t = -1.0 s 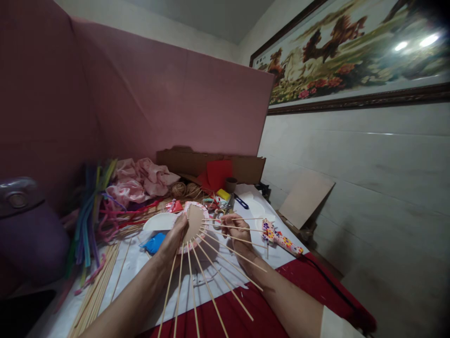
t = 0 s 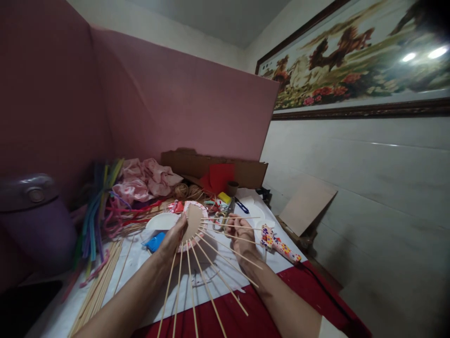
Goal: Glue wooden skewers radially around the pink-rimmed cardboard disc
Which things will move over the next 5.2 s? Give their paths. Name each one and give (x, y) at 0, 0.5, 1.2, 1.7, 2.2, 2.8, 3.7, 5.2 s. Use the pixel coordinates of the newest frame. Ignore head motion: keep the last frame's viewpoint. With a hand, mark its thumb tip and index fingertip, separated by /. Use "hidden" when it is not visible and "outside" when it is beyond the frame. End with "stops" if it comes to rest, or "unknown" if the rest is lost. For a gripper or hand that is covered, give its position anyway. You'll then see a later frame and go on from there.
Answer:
pink-rimmed cardboard disc with skewers: (193, 223) (192, 221) (195, 222) (195, 225) (192, 223) (182, 213) (194, 219) hidden
floral hot glue gun: (276, 243) (276, 243) (276, 243) (276, 243) (276, 243) (276, 243) (276, 238) (286, 221)
left hand: (188, 214)/(196, 212) (188, 212)/(195, 211) (195, 212)/(203, 212) (198, 215)/(207, 223) (188, 213)/(195, 212) (177, 209)/(188, 208) (189, 212)/(198, 212) unknown

